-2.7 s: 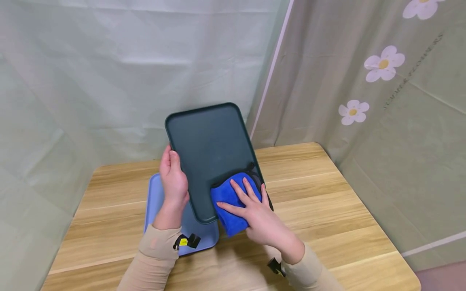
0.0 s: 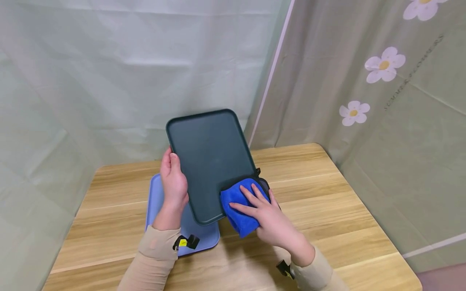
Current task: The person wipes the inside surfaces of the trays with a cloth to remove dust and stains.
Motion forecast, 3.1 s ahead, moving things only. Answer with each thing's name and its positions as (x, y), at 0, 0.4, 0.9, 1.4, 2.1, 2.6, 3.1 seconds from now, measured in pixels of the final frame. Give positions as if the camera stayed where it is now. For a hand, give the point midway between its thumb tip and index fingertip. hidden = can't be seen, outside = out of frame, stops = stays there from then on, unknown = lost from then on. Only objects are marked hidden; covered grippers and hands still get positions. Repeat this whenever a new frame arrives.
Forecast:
dark green tray: (214, 164) (217, 170) (235, 187) (250, 197) stops
blue cleaning cloth: (245, 205) (247, 201) (277, 179) (276, 183) (280, 183) stops
left hand: (165, 148) (168, 152) (190, 166) (207, 175) (212, 179) stops
right hand: (239, 215) (246, 202) (281, 177) stops

